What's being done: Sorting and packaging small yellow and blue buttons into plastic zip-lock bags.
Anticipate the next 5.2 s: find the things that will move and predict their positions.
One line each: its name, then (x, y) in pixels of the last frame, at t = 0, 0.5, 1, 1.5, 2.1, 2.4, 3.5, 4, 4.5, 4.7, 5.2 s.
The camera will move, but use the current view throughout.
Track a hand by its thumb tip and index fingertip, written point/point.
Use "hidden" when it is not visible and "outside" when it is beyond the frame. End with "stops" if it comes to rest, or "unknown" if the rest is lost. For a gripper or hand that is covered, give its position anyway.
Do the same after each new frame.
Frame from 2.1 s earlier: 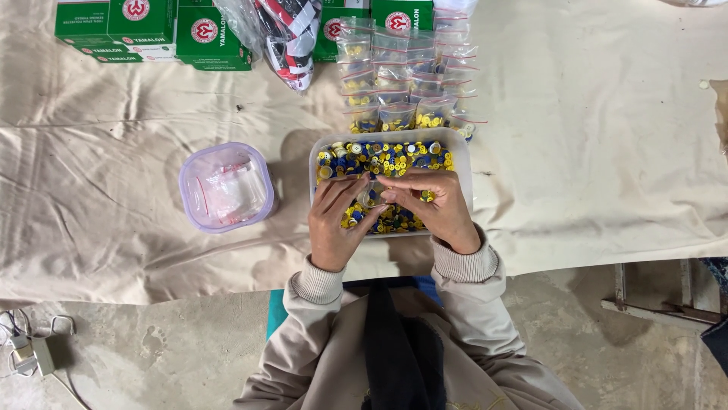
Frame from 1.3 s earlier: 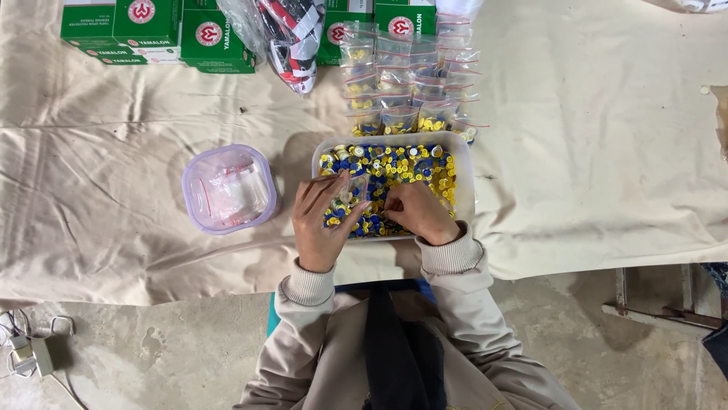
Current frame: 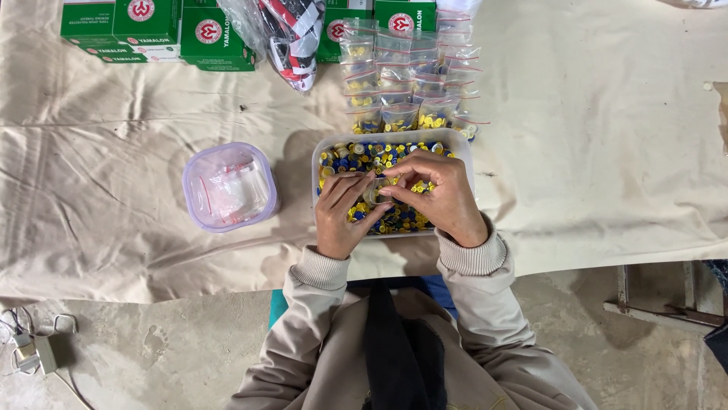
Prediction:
small clear zip-lock bag of buttons: (374, 192) (362, 186) (363, 185) (364, 187) (369, 189) (369, 190) (360, 185) (361, 186) (369, 189) stops
left hand: (389, 198)/(374, 172) (375, 192)/(355, 165) (375, 193)/(358, 166) (376, 194)/(360, 167) (381, 196)/(366, 170) (381, 197)/(367, 171) (373, 192)/(353, 168) (374, 192)/(355, 168) (379, 197)/(366, 171) stops
right hand: (386, 188)/(384, 170) (393, 165)/(387, 165) (385, 206)/(386, 204) (397, 194)/(393, 184) (389, 189)/(381, 176) (384, 188)/(378, 178) (376, 223)/(379, 221) (379, 204)/(377, 201) (390, 192)/(386, 178) (387, 192)/(382, 176) (380, 181)/(378, 167)

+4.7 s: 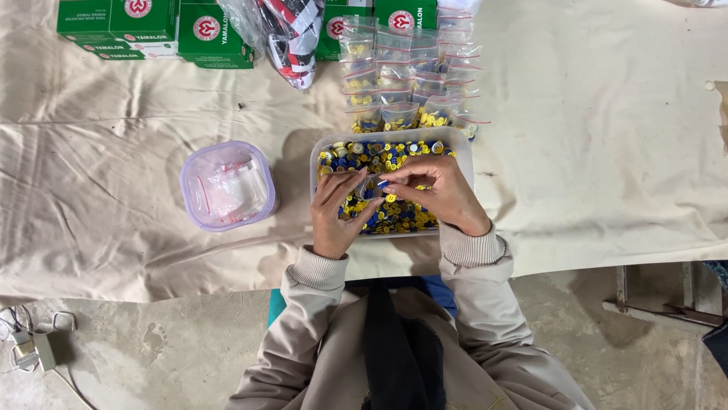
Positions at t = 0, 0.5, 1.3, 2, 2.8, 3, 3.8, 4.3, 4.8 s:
small clear zip-lock bag of buttons: (369, 188) (369, 190) (362, 188) (363, 189) (369, 182) (383, 166) (412, 145) (404, 142) (419, 123)
left hand: (379, 196)/(365, 170) (380, 196)/(367, 172) (374, 194)/(357, 168) (378, 196)/(360, 169) (383, 189)/(369, 155) (381, 196)/(376, 169) (426, 171)/(415, 146) (432, 169)/(437, 137) (418, 149)/(429, 144)
right hand: (387, 191)/(381, 175) (379, 179)/(377, 165) (391, 184)/(387, 182) (395, 181)/(395, 176) (380, 180)/(383, 184) (396, 153)/(392, 159) (408, 140)/(421, 133) (406, 124)/(414, 116) (423, 105)/(432, 107)

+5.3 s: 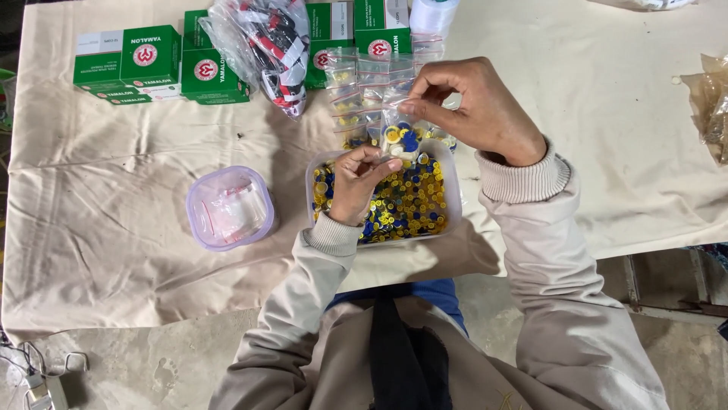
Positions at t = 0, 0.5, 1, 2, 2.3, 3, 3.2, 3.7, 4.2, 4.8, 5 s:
small clear zip-lock bag of buttons: (399, 133) (388, 156) (342, 129) (312, 81) stops
small clear zip-lock bag: hidden hidden hidden hidden hidden hidden hidden (373, 200) (367, 203) (381, 224) (383, 221)
left hand: (399, 163)/(390, 159) (394, 157)/(395, 147) (338, 119)/(342, 121) (304, 66)/(311, 60) (312, 72)/(317, 49) (219, 215)/(203, 200) (204, 194)/(202, 195) (358, 202)/(350, 188) (361, 201)/(371, 188) (394, 229)/(392, 202) (394, 224)/(389, 198)
right hand: (397, 108)/(408, 112) (380, 139)/(383, 141) (379, 122)/(377, 101) (458, 189)/(453, 184) (456, 191)/(453, 185) (470, 199)/(466, 196) (474, 201)/(471, 197) (369, 252)/(377, 227) (376, 225)/(377, 223) (394, 227)/(398, 227) (393, 219)/(392, 220)

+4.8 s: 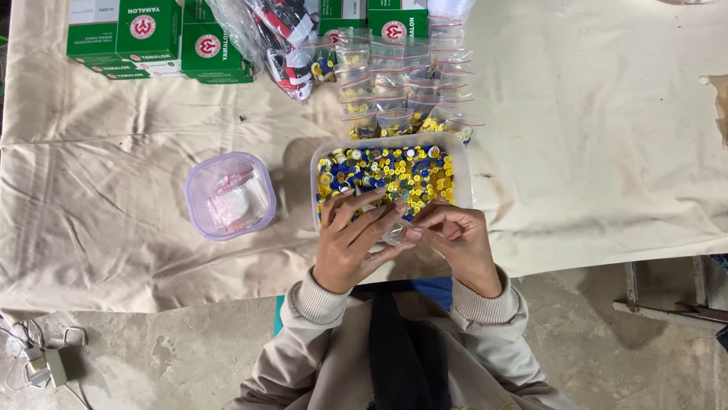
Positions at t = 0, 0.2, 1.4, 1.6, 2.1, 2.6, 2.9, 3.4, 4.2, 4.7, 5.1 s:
small clear zip-lock bag: (392, 228) (395, 226) (395, 225) (396, 225) (362, 195) (380, 195) (384, 198) (391, 201) (388, 197) (389, 200) (382, 199)
left hand: (406, 233)/(406, 207) (406, 229)/(403, 202) (385, 213)/(398, 200) (400, 223)/(401, 199) (373, 198)/(354, 174) (394, 203)/(375, 173) (395, 207)/(379, 177) (403, 209)/(388, 179) (398, 207)/(383, 179) (397, 204)/(388, 180) (391, 205)/(377, 177)
right hand: (406, 232)/(410, 232) (405, 223)/(404, 224) (398, 234)/(397, 226) (397, 227)/(394, 218) (414, 197)/(410, 189) (392, 220)/(394, 212) (417, 200)/(413, 191) (403, 201)/(400, 183) (403, 191)/(403, 177) (402, 208)/(404, 190) (433, 179)/(435, 163)

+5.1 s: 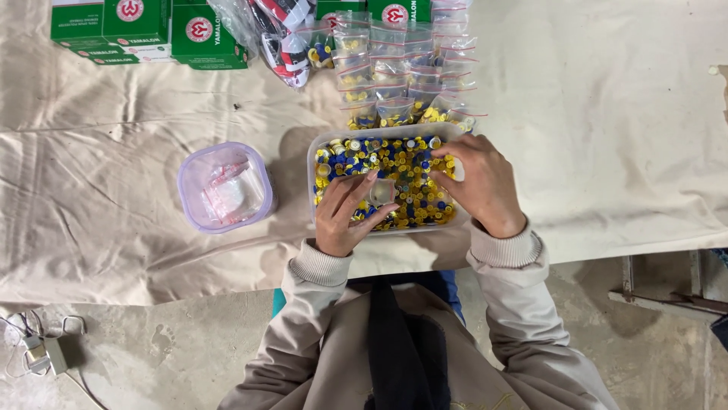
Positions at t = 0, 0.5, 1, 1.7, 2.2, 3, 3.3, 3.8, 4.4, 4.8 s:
right hand: (434, 171)/(436, 156) (398, 171)/(397, 158) (376, 196)/(372, 190) (393, 188)/(389, 181) (388, 193)/(382, 185) (405, 177)/(400, 171) (410, 196)/(401, 187) (396, 213)/(395, 204) (400, 195)/(395, 183) (391, 197)/(383, 185)

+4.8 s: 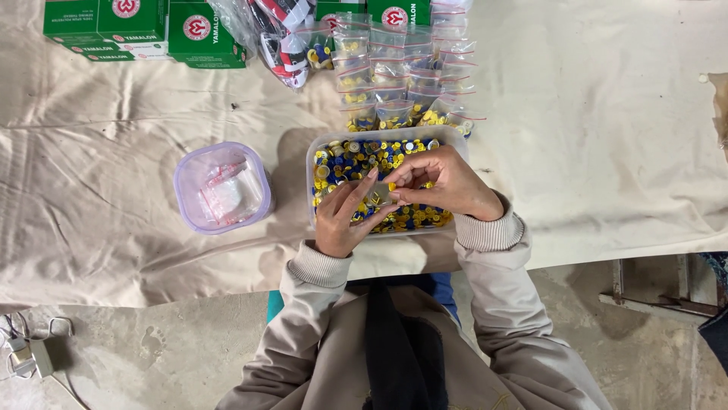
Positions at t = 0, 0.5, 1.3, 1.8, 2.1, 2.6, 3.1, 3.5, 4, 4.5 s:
right hand: (392, 199)/(384, 186) (387, 190)/(382, 176) (414, 218)/(433, 205) (412, 223)/(413, 217) (408, 222)/(409, 215) (405, 191)/(403, 183) (406, 179)/(400, 173) (383, 211)/(391, 204) (386, 213)/(389, 206) (392, 188)/(388, 175)

